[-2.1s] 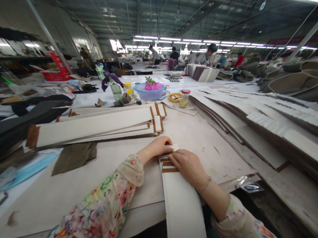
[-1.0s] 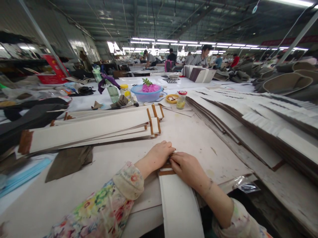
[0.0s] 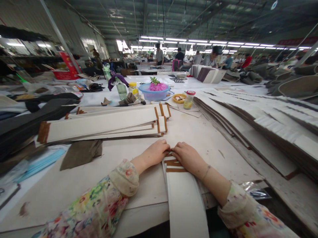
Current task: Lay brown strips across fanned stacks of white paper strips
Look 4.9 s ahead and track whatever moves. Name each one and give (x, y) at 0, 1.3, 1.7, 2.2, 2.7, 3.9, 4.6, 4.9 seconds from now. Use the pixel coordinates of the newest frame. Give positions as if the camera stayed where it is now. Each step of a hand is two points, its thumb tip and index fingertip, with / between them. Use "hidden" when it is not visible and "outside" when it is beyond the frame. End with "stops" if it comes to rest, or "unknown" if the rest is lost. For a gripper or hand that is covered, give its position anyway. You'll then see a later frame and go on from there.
small fanned stack of white strips with brown ends: (185, 198) (184, 197) (187, 195) (187, 195) (187, 197) (185, 197) (185, 198) (183, 191)
left hand: (170, 152)/(169, 153) (173, 179)/(162, 146) (177, 177)/(177, 169) (178, 177)/(176, 168) (178, 177)/(175, 162) (167, 155)/(169, 155) stops
right hand: (173, 153)/(173, 154) (180, 146)/(180, 150) (187, 143)/(187, 148) (178, 146)/(176, 148) (172, 148)/(168, 145) (169, 150)/(166, 150) (168, 152)/(166, 153) (167, 152)/(164, 154)

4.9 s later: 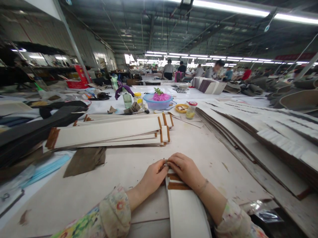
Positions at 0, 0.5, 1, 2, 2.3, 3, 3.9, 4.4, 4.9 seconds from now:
small fanned stack of white strips with brown ends: (186, 206) (185, 198) (188, 208) (187, 210) (187, 209) (188, 210) (186, 206) (159, 194) (130, 183)
left hand: (169, 166)/(173, 166) (170, 166)/(170, 169) (170, 167)/(168, 170) (170, 167)/(171, 168) (169, 167)/(171, 167) (170, 166)/(172, 164) (182, 186)/(176, 163) (137, 154)/(140, 134) (15, 159)/outside
right hand: (170, 163)/(167, 164) (172, 157)/(169, 161) (170, 159)/(169, 163) (172, 161)/(170, 162) (172, 160)/(169, 163) (182, 151)/(176, 152) (200, 149)/(183, 149) (186, 221)/(173, 179) (192, 183)/(183, 162)

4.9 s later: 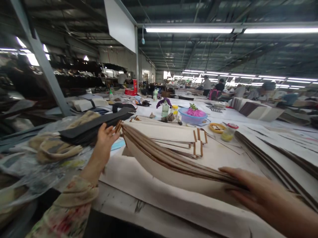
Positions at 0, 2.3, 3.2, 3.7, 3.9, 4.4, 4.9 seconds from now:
thick stack of white strips with brown backing: (166, 138) (157, 141) (161, 139) (173, 152) (178, 156) (186, 159) (183, 156)
left hand: (121, 133)/(111, 123) (147, 150)/(148, 134) (148, 158)/(150, 152) (118, 129)/(121, 128) (113, 130)/(123, 129) (130, 129)/(139, 130) (174, 162)/(177, 142)
right hand: (232, 198)/(224, 176) (155, 126)/(158, 129) (157, 141)/(157, 127) (180, 159)/(177, 139) (177, 162)/(178, 142) stops

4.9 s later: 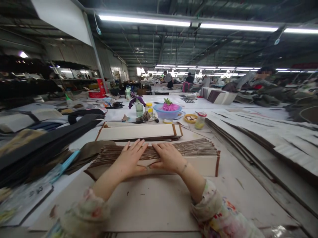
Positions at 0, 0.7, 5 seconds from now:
thick stack of white strips with brown backing: (157, 159) (158, 151) hidden
left hand: (147, 169)/(148, 146) (133, 161)/(140, 141) unknown
right hand: (151, 168)/(152, 145) (205, 158)/(196, 142) unknown

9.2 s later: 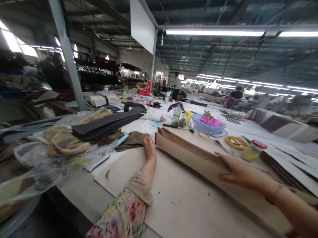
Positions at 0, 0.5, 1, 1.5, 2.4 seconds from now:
stack of white strips with brown backing: (209, 165) (213, 168) (223, 172) (217, 169) (222, 176)
left hand: (150, 138)/(151, 136) (149, 133)/(153, 133) (156, 132)/(164, 133) (166, 137)/(162, 131) (165, 137)/(165, 136)
right hand: (220, 174)/(215, 152) (213, 179)/(213, 159) (214, 178)/(214, 157) (223, 177)/(224, 160) (271, 166)/(260, 166)

